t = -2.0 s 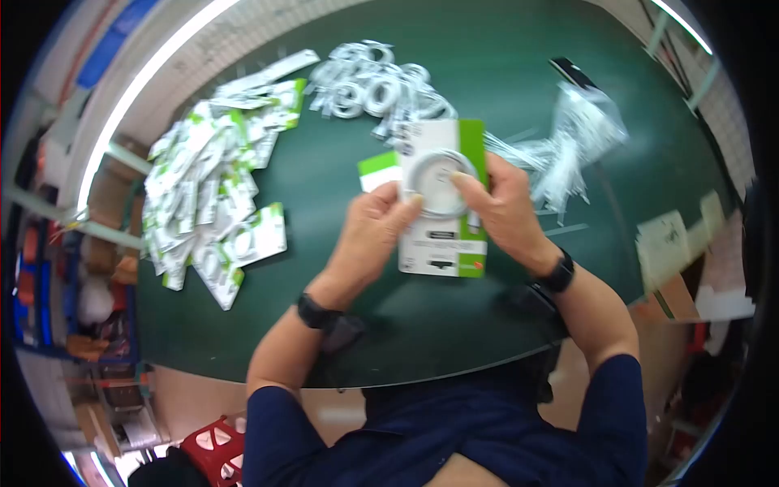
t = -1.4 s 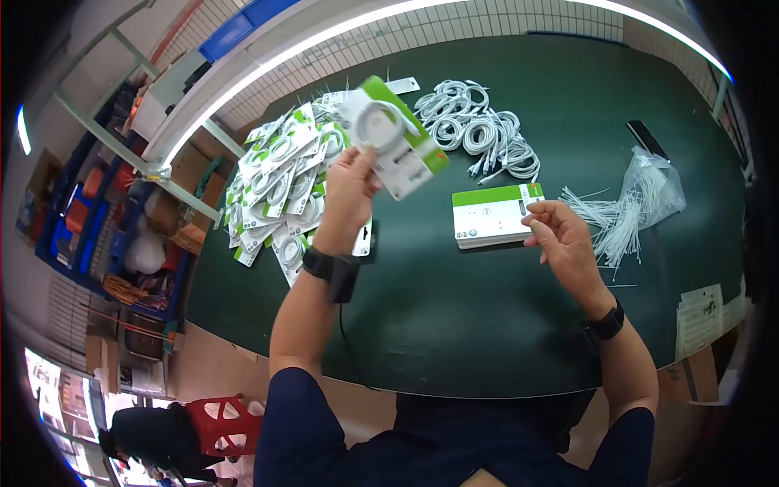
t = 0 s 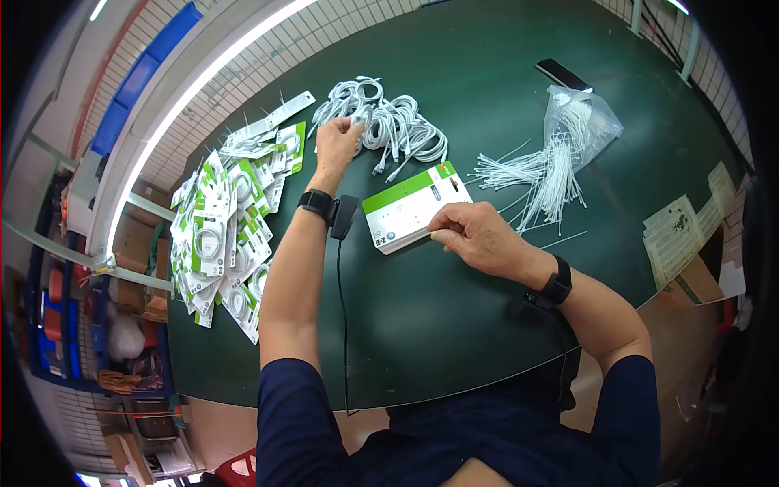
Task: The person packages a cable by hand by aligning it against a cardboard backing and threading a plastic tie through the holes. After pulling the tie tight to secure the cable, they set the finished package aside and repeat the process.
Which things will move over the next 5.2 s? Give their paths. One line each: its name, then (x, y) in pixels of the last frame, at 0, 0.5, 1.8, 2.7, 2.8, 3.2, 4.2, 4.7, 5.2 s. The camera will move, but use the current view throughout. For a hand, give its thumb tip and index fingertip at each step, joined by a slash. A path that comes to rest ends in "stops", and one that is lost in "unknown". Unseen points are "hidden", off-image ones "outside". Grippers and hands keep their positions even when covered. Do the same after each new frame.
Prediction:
coiled white cable: (344, 131) (402, 183) (420, 208) (426, 231) (428, 232) (433, 243) (429, 244) (436, 203) (428, 206)
left hand: (362, 124)/(358, 130) (383, 169)/(397, 164) (433, 218)/(432, 204) (402, 200)/(423, 201) (398, 200)/(426, 197) (414, 206)/(442, 212) (434, 224)/(440, 226) (437, 232)/(411, 180) (447, 242)/(451, 206)
right hand: (437, 235)/(436, 232) (441, 215)/(438, 223) (442, 223)/(437, 206) (433, 219)/(425, 233) (438, 212)/(431, 230) (438, 225)/(445, 252) (435, 239)/(443, 260) (448, 200)/(446, 226) (441, 210)/(443, 207)

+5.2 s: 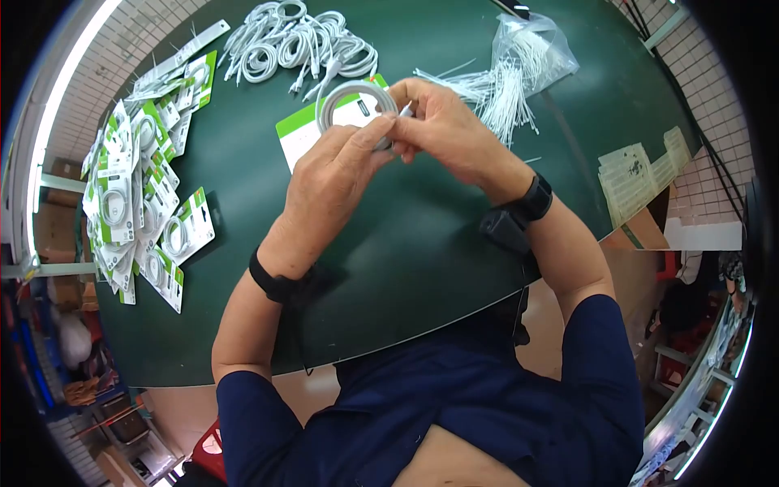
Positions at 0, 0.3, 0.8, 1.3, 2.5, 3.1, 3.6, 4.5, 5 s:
coiled white cable: (357, 117) (356, 119) (350, 118) (371, 135) (376, 124) (400, 71) (404, 68) (359, 103) (345, 138)
green-white backing card: (333, 125) (333, 125) (333, 125) (333, 125) (333, 125) (356, 116) (352, 110) (307, 166) (335, 202)
left hand: (381, 161)/(387, 114) (383, 156)/(380, 136) (379, 162)/(379, 150) (373, 175)/(399, 153) (365, 167)/(381, 156) (337, 150)/(319, 93) (330, 150)/(324, 106) (332, 184)/(331, 171) (318, 190)/(370, 207)
right hand: (375, 120)/(376, 120) (379, 115)/(368, 100) (383, 148)/(369, 127) (397, 165)/(386, 147) (394, 156)/(388, 142) (411, 104)/(409, 90) (411, 97)/(403, 85) (369, 133)/(361, 120) (361, 164)/(349, 156)

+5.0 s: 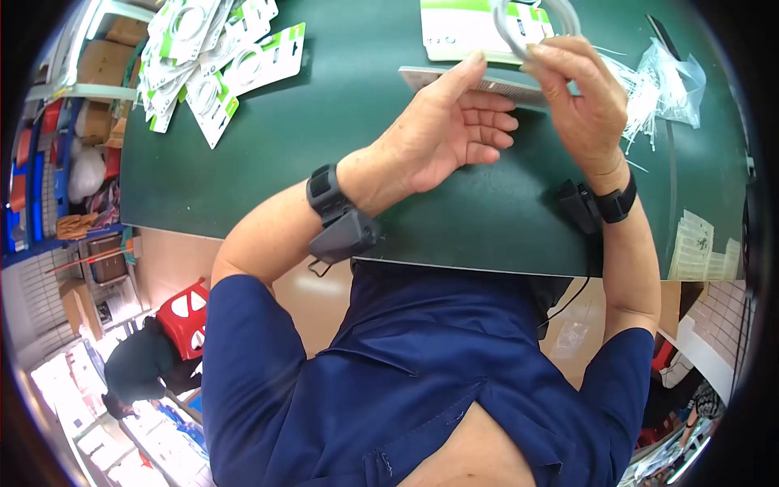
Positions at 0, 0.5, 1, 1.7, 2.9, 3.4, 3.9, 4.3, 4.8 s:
coiled white cable: (536, 27) (553, 14) (551, 13) (517, 22) (507, 25) (508, 21) outside outside (517, 91)
green-white backing card: (481, 83) (509, 57) (538, 24) (506, 37) (498, 33) (505, 24) outside outside (529, 57)
white plastic zip tie: hidden hidden hidden hidden hidden hidden (599, 92) (569, 78) (618, 45)
left hand: (477, 58)/(509, 109) (498, 79)/(513, 79) (543, 59)/(554, 47) (508, 20)/(510, 31) (498, 24)/(497, 28) (504, 22)/(497, 19) outside outside (490, 52)/(493, 21)
right hand: (534, 60)/(535, 43) (553, 72)/(558, 41) (557, 62)/(557, 39) (532, 71)/(526, 51) (509, 70)/(513, 52) (513, 65)/(518, 49) (600, 90)/(602, 82) (573, 80)/(578, 72) (621, 40)/(624, 31)

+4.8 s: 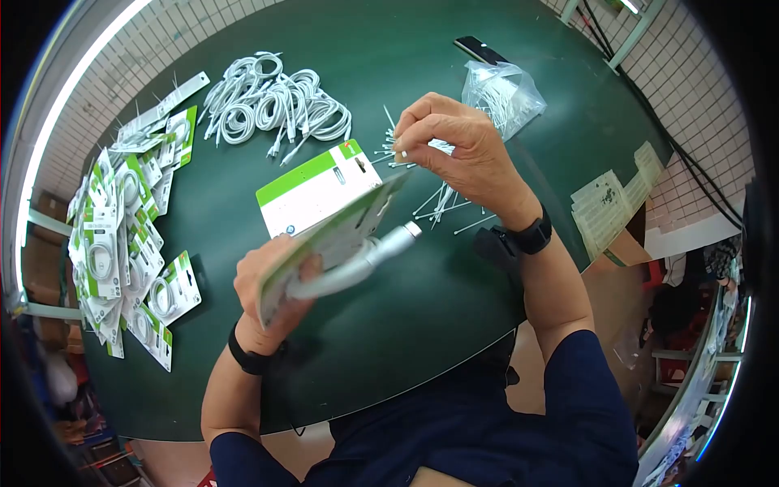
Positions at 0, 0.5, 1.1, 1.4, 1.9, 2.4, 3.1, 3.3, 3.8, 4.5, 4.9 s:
coiled white cable: (341, 273) (449, 321) hidden hidden hidden (455, 327) (300, 154) (319, 159) (325, 165) (336, 164) (332, 156)
green-white backing card: (335, 240) (388, 315) (396, 326) (396, 325) (393, 330) (387, 313) (321, 158) (333, 160) (320, 161) (326, 161) (325, 156)
white plastic zip tie: (402, 162) (394, 235) (389, 258) (387, 259) (371, 286) (351, 255) (326, 218) (345, 226) (345, 238) (348, 227) (347, 238)
left hand: (308, 251)/(296, 227) (354, 312)/(365, 287) (362, 322)/(383, 306) (364, 324)/(384, 307) (363, 322)/(380, 299) (365, 309)/(373, 281) (296, 164)/(293, 155) (312, 170)/(308, 161) (312, 181)/(307, 162) (321, 183)/(318, 162) (317, 173)/(313, 154)
right hand: (404, 151)/(400, 143) (388, 240)/(389, 227) (396, 269)/(388, 245) (395, 271)/(391, 246) (377, 284)/(377, 275) (375, 243)/(366, 212) (360, 224)/(343, 230) (363, 216)/(345, 212) (350, 216)/(332, 218) (352, 209)/(342, 209) (351, 220)/(343, 217)

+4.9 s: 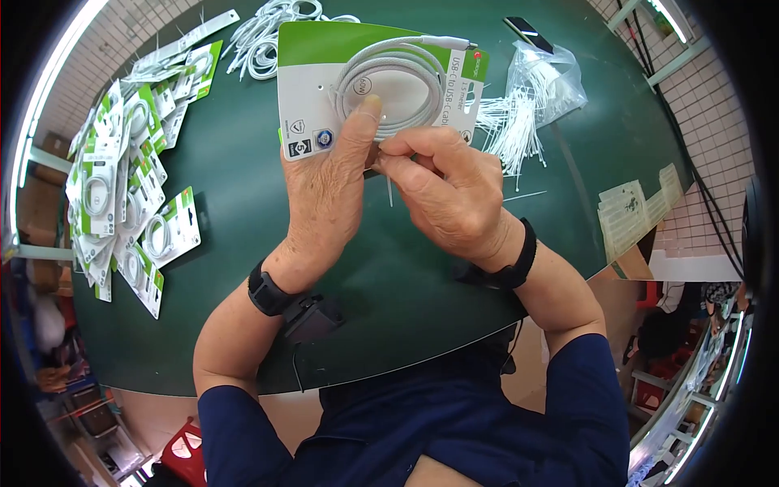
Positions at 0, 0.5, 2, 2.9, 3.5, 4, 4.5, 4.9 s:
coiled white cable: (389, 90) (389, 94) (388, 101) (405, 123) (400, 120) (394, 110) stops
green-white backing card: (381, 89) (383, 93) (385, 98) (398, 117) (386, 109) (378, 98) stops
white plastic zip tie: (389, 185) (382, 200) (384, 202) (413, 130) (401, 125) (402, 163) (399, 166) (397, 168)
left hand: (370, 104)/(365, 86) (371, 106)/(362, 83) (370, 114)/(365, 93) (392, 128)/(390, 112) (387, 132)/(390, 120) (372, 116)/(375, 98) stops
right hand: (395, 166)/(391, 160) (388, 183)/(386, 175) (375, 206)/(386, 201) (403, 150)/(418, 136) (416, 144)/(397, 134) (416, 163)/(406, 161) (408, 162)/(405, 160) (408, 154)/(403, 153)

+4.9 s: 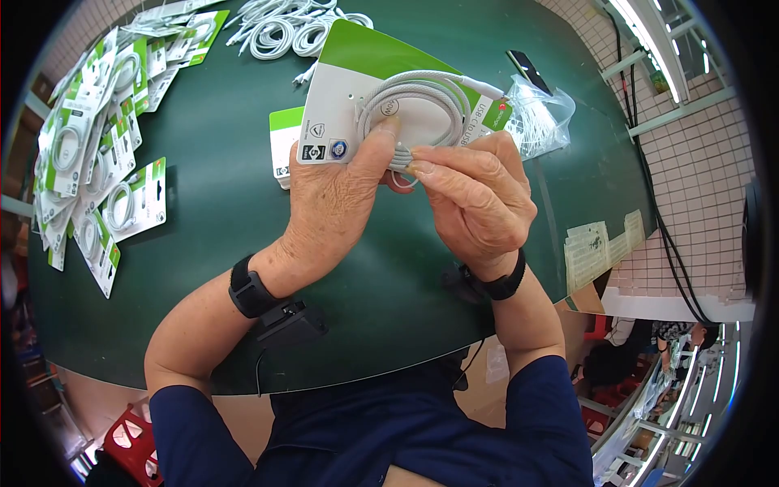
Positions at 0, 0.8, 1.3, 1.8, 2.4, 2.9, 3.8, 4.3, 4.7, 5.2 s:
coiled white cable: (414, 121) (417, 125) (409, 111) (440, 181) (449, 198) (417, 256) (393, 118) outside outside hidden
green-white backing card: (400, 102) (410, 114) (410, 97) (452, 163) (456, 175) (417, 215) (391, 109) outside outside (425, 82)
white plastic zip tie: (408, 179) (404, 171) (396, 156) (426, 210) (437, 216) (431, 157) hidden hidden hidden (439, 31)
left hand: (392, 123)/(397, 104) (400, 134)/(406, 127) (396, 110)/(396, 92) (434, 172)/(430, 120) (442, 184)/(438, 135) (424, 192)/(419, 183) (386, 125)/(381, 99) outside (372, 3)/outside (379, 74)/(407, 53)
right hand: (418, 166)/(421, 166) (415, 167)/(413, 154) (554, 116)/(571, 112) (457, 200)/(441, 166) (459, 158)/(441, 133) (441, 130)/(436, 139) (464, 115)/(452, 111) (329, 245)/(322, 228) (326, 262)/(289, 274) (317, 256)/(293, 257)

